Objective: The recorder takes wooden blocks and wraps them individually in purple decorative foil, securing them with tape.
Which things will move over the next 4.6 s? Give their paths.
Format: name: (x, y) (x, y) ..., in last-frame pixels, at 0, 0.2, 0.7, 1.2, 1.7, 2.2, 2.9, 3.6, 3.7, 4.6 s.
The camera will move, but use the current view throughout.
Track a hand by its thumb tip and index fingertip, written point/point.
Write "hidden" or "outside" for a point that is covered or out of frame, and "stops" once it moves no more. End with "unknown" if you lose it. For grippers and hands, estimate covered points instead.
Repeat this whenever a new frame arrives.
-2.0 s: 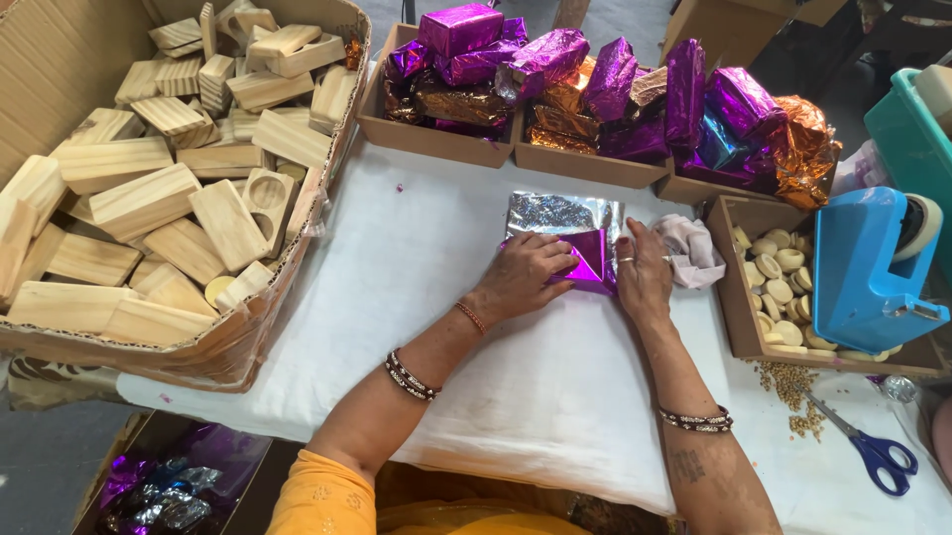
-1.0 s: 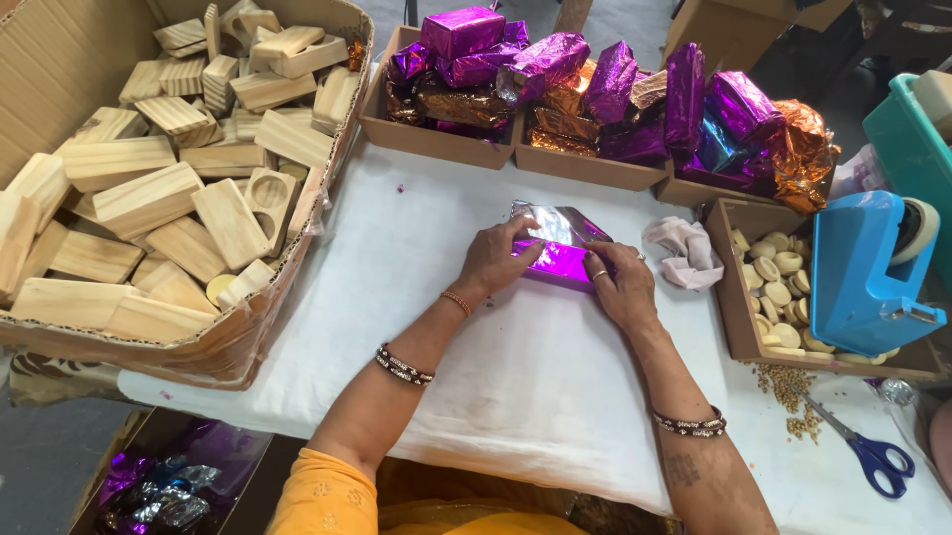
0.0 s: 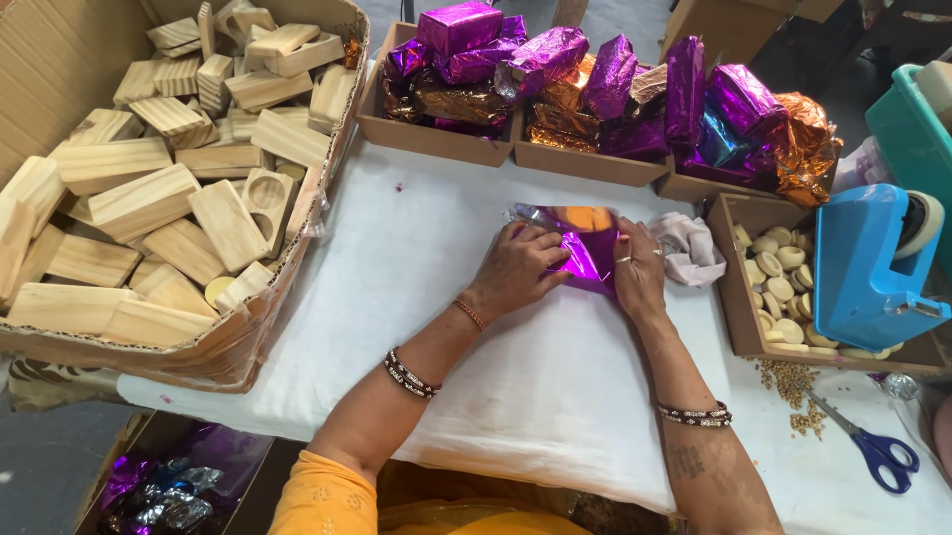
right hand: (620, 237)/(617, 218) (614, 244)/(606, 216) (617, 236)/(613, 230) (610, 235)/(609, 227) (600, 239)/(602, 241) (612, 238)/(609, 248) (597, 234)/(623, 219) (595, 210)/(602, 204) (581, 216)/(598, 202) (576, 223)/(574, 226)

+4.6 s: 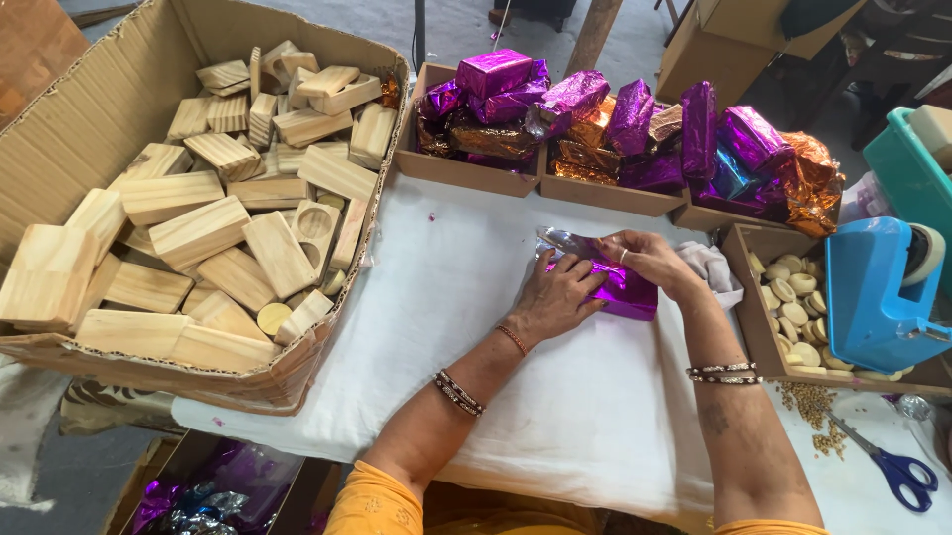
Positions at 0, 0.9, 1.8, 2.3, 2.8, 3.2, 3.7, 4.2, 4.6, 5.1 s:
purple foil wrapper with block inside: (610, 281) (605, 284) (601, 283) (602, 285) (598, 285) stops
left hand: (605, 308)/(603, 277) (597, 291)/(601, 275) (601, 292)/(574, 213) (601, 292)/(587, 229) (599, 289)/(587, 264) (568, 275)/(575, 247) (559, 266)/(563, 266) (569, 281)/(570, 273) (587, 306)/(588, 279) (587, 296)/(582, 285)
right hand: (604, 247)/(601, 249) (644, 275)/(642, 267) (643, 289)/(641, 281) (644, 292)/(640, 284) (618, 292)/(619, 263) (620, 295)/(616, 281) (620, 296)/(618, 286) (622, 299)/(619, 287) (620, 301)/(619, 288) (616, 294)/(617, 272)

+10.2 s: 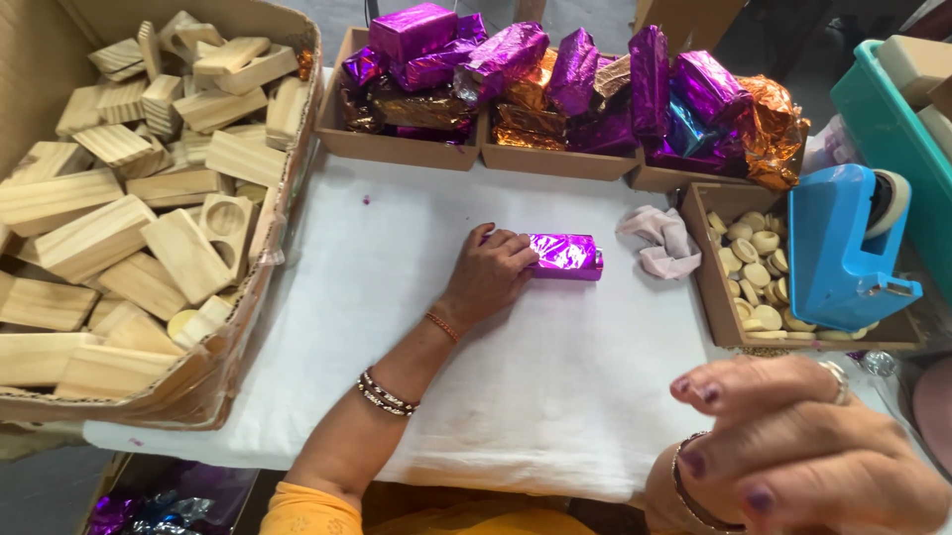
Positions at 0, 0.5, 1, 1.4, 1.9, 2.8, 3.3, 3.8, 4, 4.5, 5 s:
left hand: (528, 272)/(533, 260) (526, 271)/(530, 259) (533, 271)/(534, 250) (532, 268)/(539, 228) (541, 265)/(539, 229) (539, 269)/(537, 255) (529, 269)/(532, 262) stops
right hand: (772, 523)/(741, 481) (572, 228)/(576, 224) (550, 272)/(547, 248) (555, 264)/(553, 246) (558, 258)/(557, 249) (556, 264)/(554, 254) (611, 239)/(609, 232) (766, 242)/(766, 235) (865, 261)/(867, 259) (873, 262)/(875, 263) (872, 258)/(868, 262)

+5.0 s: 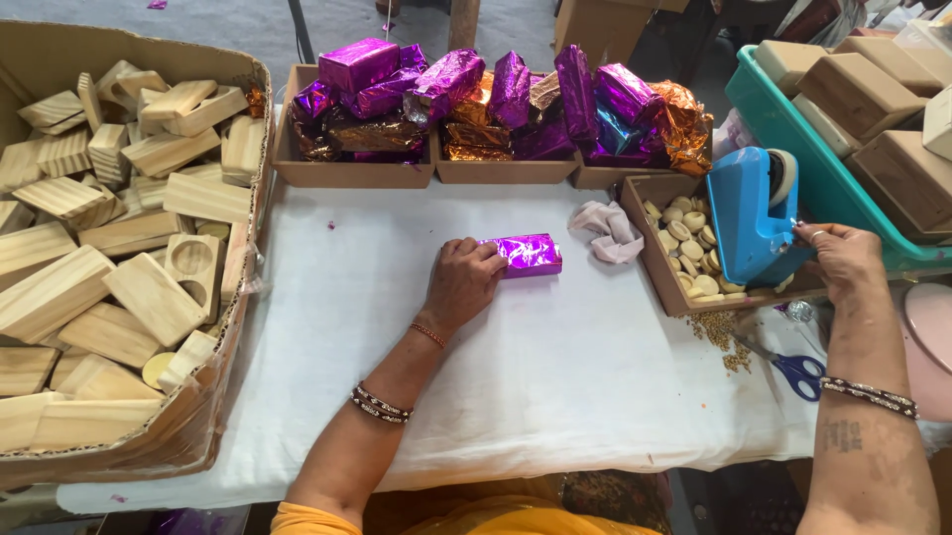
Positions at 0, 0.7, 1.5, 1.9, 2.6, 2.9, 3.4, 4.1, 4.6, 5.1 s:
piece of clear tape: (796, 221) (804, 210) (795, 246) (796, 247) (796, 247) (796, 249) (798, 251) (799, 255) (755, 282) (530, 262)
right hand: (800, 225)/(797, 229) (810, 226)/(817, 228) (801, 248)/(810, 247) (799, 249)/(807, 251) (801, 250)/(803, 256) (797, 254)/(803, 257) (800, 255)/(802, 256) (800, 256)/(803, 259) (765, 278)/(770, 274) (534, 264)/(532, 262)

